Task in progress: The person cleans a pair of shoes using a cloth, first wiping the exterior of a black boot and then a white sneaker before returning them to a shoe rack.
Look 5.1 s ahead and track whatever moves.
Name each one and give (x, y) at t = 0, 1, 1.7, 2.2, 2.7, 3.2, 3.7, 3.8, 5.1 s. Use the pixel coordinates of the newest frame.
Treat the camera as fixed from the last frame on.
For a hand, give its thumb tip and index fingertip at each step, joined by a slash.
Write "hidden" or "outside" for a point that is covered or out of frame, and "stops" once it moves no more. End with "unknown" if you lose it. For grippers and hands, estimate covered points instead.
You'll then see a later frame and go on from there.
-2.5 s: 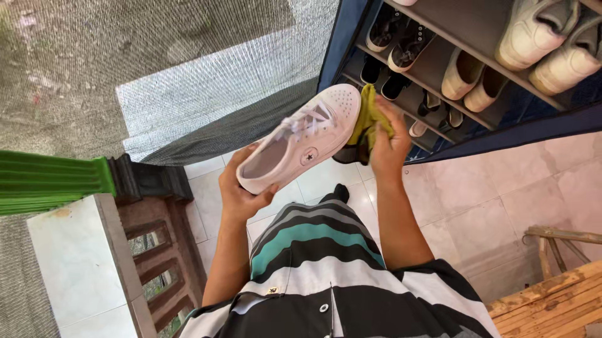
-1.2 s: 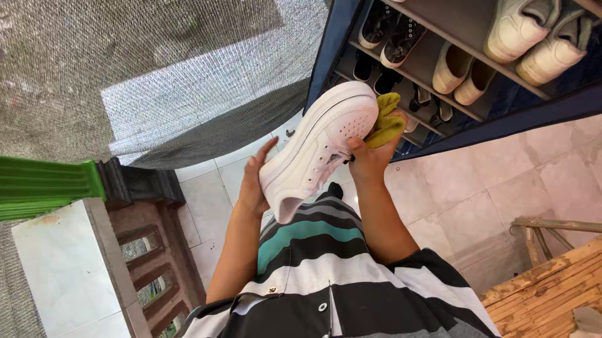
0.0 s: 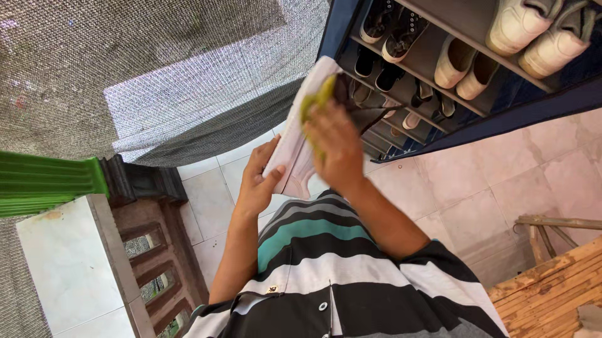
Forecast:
white sneaker: (299, 131) (246, 98) (243, 97) (266, 110) (303, 189) (298, 169) (265, 150) (264, 143) (254, 187)
yellow and grey cloth: (322, 101) (283, 152) (298, 149) (310, 144) (315, 166) (342, 141) (291, 152) (298, 151) (306, 159)
left hand: (283, 169)/(278, 141) (239, 138)/(230, 119) (236, 138)/(229, 119) (261, 146)/(260, 128) (303, 171)/(291, 155) (272, 160)/(263, 160) (249, 140)/(248, 158) (253, 140)/(249, 160) (217, 160)/(237, 167)
right hand: (315, 140)/(307, 124) (289, 183)/(278, 175) (306, 174)/(297, 168) (306, 144)/(309, 124) (306, 167)/(301, 158) (363, 129)/(361, 120) (285, 183)/(274, 171) (281, 188)/(272, 179) (308, 160)/(306, 149)

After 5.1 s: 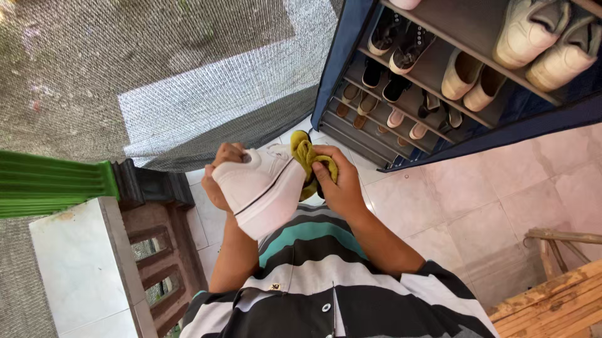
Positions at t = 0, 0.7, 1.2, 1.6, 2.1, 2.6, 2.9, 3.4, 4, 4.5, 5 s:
white sneaker: (261, 191) (296, 195) (313, 170) (419, 84) outside outside outside stops
white sneaker: (404, 4) (404, 4) (404, 4) (404, 4) (404, 4) outside outside (325, 44) (289, 95) (298, 108) (288, 100)
yellow and grey cloth: (312, 164) (312, 176) (333, 172) (425, 140) (457, 27) (450, 3) (419, 62) (341, 48) (331, 58) (332, 82) (293, 111)
left hand: (225, 163)/(244, 170) (292, 162)/(276, 174) (320, 161)/(310, 161) (355, 144)/(353, 124) (382, 77)/(369, 49) outside outside (306, 94)/(266, 80) (283, 133)/(250, 116) (290, 140)/(261, 121) (268, 139)/(245, 124)
right hand: (314, 165)/(313, 154) (302, 214)/(300, 171) (324, 206)/(333, 182) (391, 161)/(420, 147) (418, 55)/(445, 35) (433, 23)/outside (427, 68)/(434, 49) (336, 87)/(326, 72) (327, 86)/(317, 73) (321, 111)/(314, 97) (291, 140)/(284, 134)

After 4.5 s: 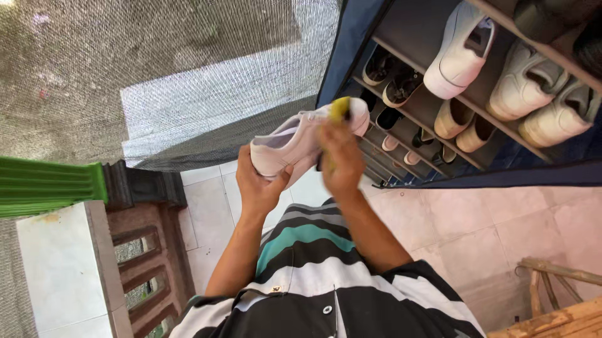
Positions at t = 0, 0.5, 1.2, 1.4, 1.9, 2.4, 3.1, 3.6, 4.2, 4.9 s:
white sneaker: (301, 139) (290, 131) (267, 146) (266, 150) (247, 167) (210, 166) (248, 164) (226, 157) (233, 168) (259, 189)
yellow and grey cloth: (338, 115) (296, 138) (328, 122) (330, 110) (336, 146) (301, 162) (302, 149) (283, 170) (289, 171) (304, 145)
left hand: (290, 166)/(263, 143) (268, 163)/(247, 144) (259, 178)/(230, 158) (262, 181)/(232, 158) (164, 182)/(176, 157) (193, 183)/(207, 139) (238, 172)/(246, 143) (223, 166)/(209, 140) (247, 169)/(202, 131) (256, 186)/(235, 132)
right hand: (325, 141)/(318, 128) (291, 166)/(284, 160) (293, 161)/(291, 142) (322, 135)/(323, 113) (315, 155)/(325, 126) (301, 157)/(302, 137) (293, 162)/(291, 143) (278, 186)/(283, 152) (285, 178)/(283, 154) (296, 150)/(297, 131)

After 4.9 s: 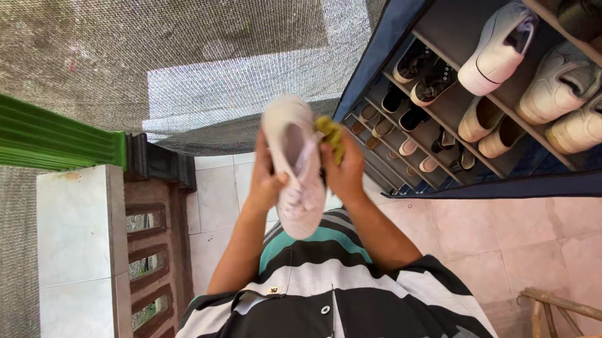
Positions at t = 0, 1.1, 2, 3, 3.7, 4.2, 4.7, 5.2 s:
white sneaker: (294, 169) (308, 205) (303, 180) (248, 146) (235, 135) (236, 133) (287, 159) (247, 130)
yellow and grey cloth: (330, 137) (321, 149) (332, 131) (296, 166) (288, 174) (295, 173) (315, 139) (320, 149)
left hand: (281, 171)/(262, 117) (301, 214)/(318, 157) (294, 187)/(296, 130) (230, 139)/(226, 109) (209, 132)/(217, 105) (204, 137)/(220, 115) (264, 152)/(258, 117) (221, 140)/(211, 123)
right hand: (322, 141)/(324, 123) (323, 163)/(314, 149) (332, 152)/(334, 132) (301, 184)/(295, 162) (293, 198)/(282, 180) (296, 194)/(292, 179) (312, 140)/(306, 121) (317, 163)/(321, 141)

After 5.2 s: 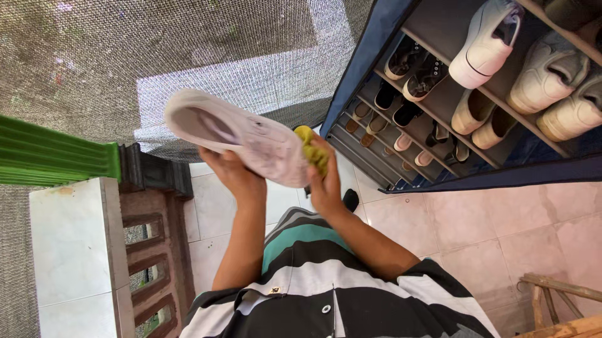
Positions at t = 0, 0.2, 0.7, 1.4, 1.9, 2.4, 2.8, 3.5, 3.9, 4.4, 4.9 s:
white sneaker: (240, 137) (271, 139) (237, 139) (223, 134) (229, 133) (241, 134) (262, 152) (280, 157) (292, 183) (290, 150) (320, 183)
yellow and grey cloth: (313, 152) (331, 146) (313, 156) (300, 168) (299, 152) (288, 163) (320, 142) (326, 145) (321, 131) (334, 161) (337, 145)
left hand: (214, 148)/(204, 132) (266, 170)/(229, 133) (219, 145)/(206, 125) (201, 141)/(181, 125) (233, 140)/(194, 130) (255, 143)/(217, 129) (262, 150)/(222, 123) (280, 155)/(249, 116) (309, 181)/(280, 135) (291, 161)/(271, 124) (316, 206)/(305, 154)
right hand: (311, 166)/(314, 145) (336, 148)/(325, 138) (314, 170)/(316, 151) (302, 179)/(295, 166) (296, 176)/(287, 170) (290, 183)/(278, 174) (323, 154)/(323, 137) (327, 149)/(332, 135) (318, 152)/(309, 138) (341, 162)/(338, 150) (344, 146)/(340, 138)

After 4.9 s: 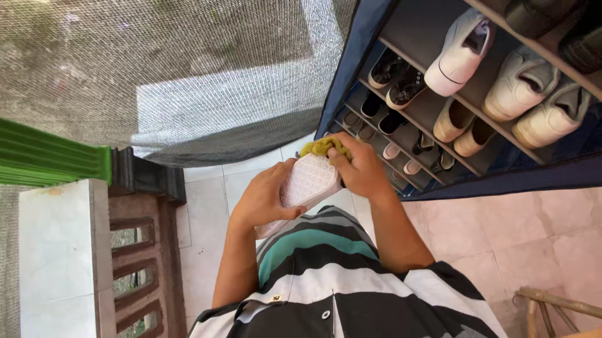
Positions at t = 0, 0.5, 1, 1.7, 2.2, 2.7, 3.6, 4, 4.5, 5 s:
white sneaker: (303, 188) (343, 153) (406, 126) (394, 52) (391, 20) (418, 36) (418, 36) (418, 36) (418, 36) hidden
yellow and grey cloth: (323, 148) (393, 145) (409, 138) (427, 122) (431, 132) (426, 132) (376, 164) (333, 210) (244, 283) outside
left hand: (302, 210)/(292, 158) (322, 187)/(308, 135) (362, 179)/(346, 117) (337, 130)/(306, 82) (371, 62)/(343, 22) (378, 97)/(354, 66) (340, 153)/(344, 156) (276, 210)/(281, 206) (267, 293)/(224, 314) outside
right hand: (329, 150)/(325, 142) (388, 139)/(387, 133) (391, 146)/(399, 119) (431, 129)/(437, 110) (428, 141)/(434, 125) (426, 137)/(429, 124) (406, 166)/(407, 158) (359, 214)/(362, 193) (270, 266)/(264, 262) (296, 333)/(281, 327)

